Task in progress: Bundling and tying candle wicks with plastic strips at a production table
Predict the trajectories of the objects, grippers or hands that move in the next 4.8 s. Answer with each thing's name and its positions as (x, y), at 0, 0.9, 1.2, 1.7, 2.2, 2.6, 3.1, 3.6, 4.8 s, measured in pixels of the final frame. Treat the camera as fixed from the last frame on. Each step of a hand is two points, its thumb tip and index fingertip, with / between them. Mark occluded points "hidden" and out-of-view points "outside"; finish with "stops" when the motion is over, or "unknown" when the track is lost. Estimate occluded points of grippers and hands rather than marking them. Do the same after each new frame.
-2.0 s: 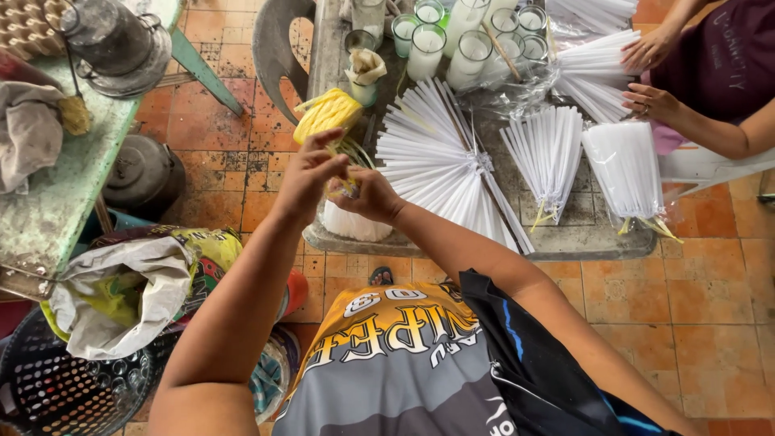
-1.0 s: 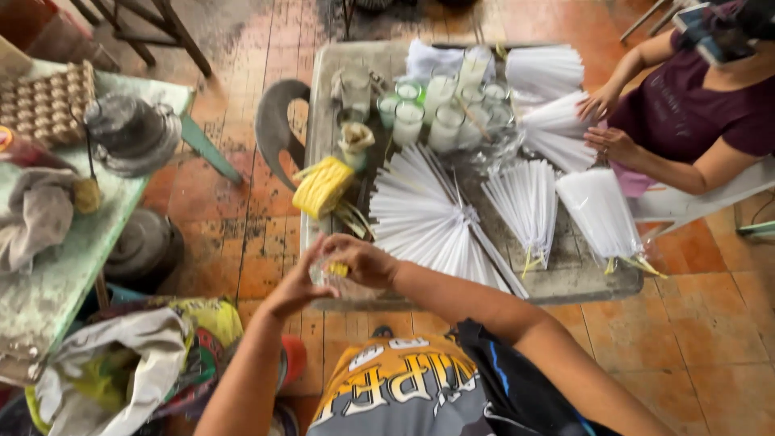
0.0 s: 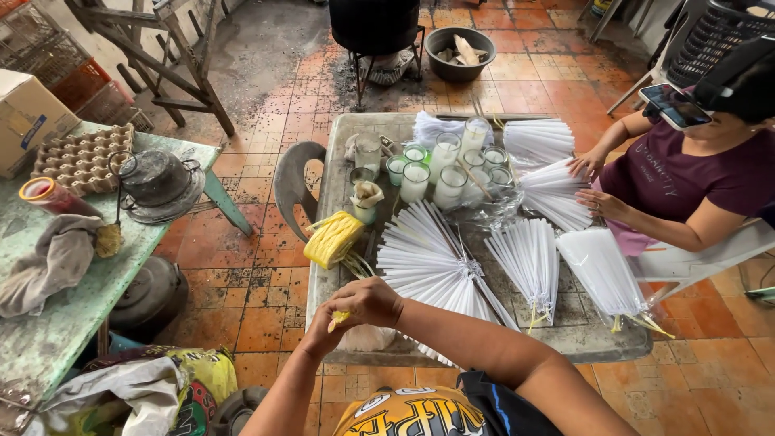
left hand: (363, 316)/(362, 301) (372, 321)/(374, 303) (373, 315)/(371, 309) (360, 315)/(371, 298) (363, 324)/(366, 316) (371, 318)/(377, 301) (360, 297)/(357, 301) (360, 301)/(356, 301) (365, 303)/(362, 306)
right hand: (329, 329)/(328, 310) (361, 332)/(360, 304) (357, 315)/(356, 305) (365, 305)/(358, 306) (357, 308)/(349, 316) (372, 307)/(375, 304) (366, 341)/(353, 299) (360, 307)/(362, 308) (349, 333)/(334, 265)

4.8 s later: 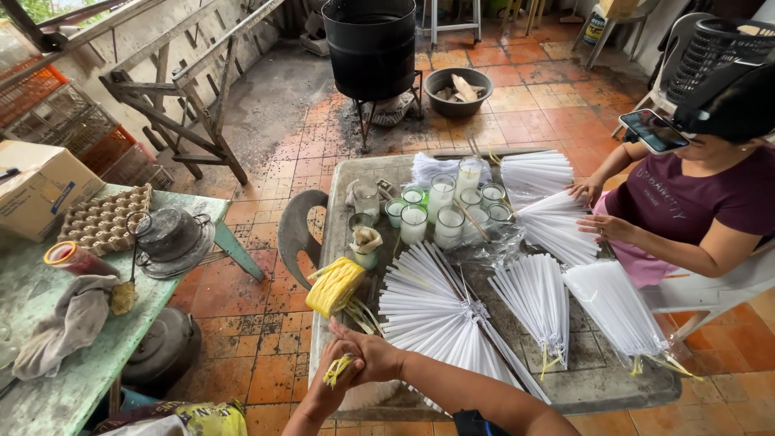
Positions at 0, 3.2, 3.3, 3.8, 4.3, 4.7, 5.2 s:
bagged bundle of white candles with yellow tie: (366, 388) (356, 370) (359, 372) (359, 368) (370, 375) (378, 392) (363, 393)
left hand: (361, 358)/(359, 360) (369, 363)/(370, 357) (376, 366)/(375, 359) (374, 361)/(358, 346) (364, 370)/(356, 358) (374, 363)/(355, 368) (272, 360)/(292, 363)
right hand: (345, 391)/(329, 319) (346, 383)/(327, 353) (364, 376)/(338, 324) (354, 377)/(333, 345) (351, 386)/(340, 379) (342, 387)/(336, 381) (329, 372)/(337, 391)

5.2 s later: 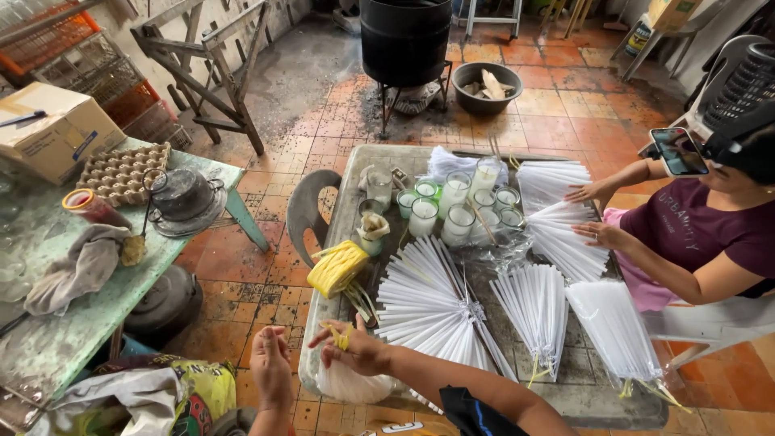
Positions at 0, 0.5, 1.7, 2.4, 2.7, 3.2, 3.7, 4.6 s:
bagged bundle of white candles with yellow tie: (352, 375) (393, 334) (522, 358) (407, 362) (414, 366) (338, 372) (331, 376) (339, 383)
yellow plastic tying strip: hidden hidden (481, 280) (385, 331) (359, 343) (274, 288) (304, 352) (293, 376)
left hand: (269, 332)/(287, 336) (311, 332)/(313, 337) (464, 286)/(461, 285) (381, 342)/(384, 324) (329, 353)/(336, 351) (279, 301)/(281, 302) (321, 336)/(326, 332) (312, 351)/(314, 350)
right hand: (322, 351)/(328, 370) (411, 303)/(403, 314) (541, 328)/(525, 341) (401, 327)/(403, 345) (405, 331)/(401, 338) (334, 361)/(337, 365) (317, 358)/(329, 349) (313, 367)/(321, 358)

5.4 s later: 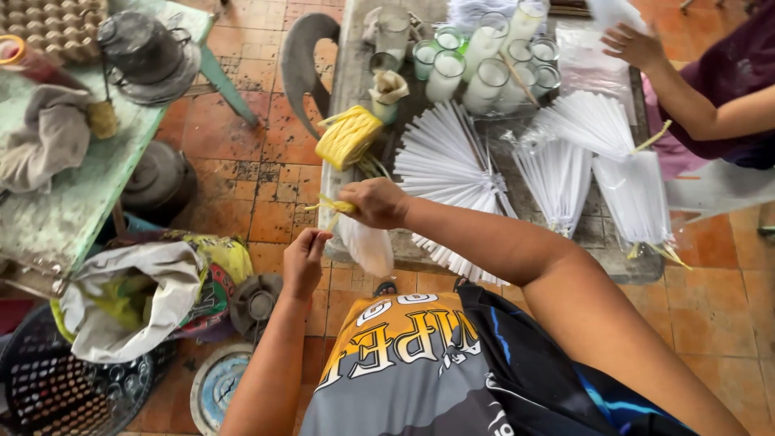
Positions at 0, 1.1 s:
bagged bundle of white candles with yellow tie: (363, 237) (372, 224)
left hand: (324, 231)/(330, 237) (346, 142)/(351, 158)

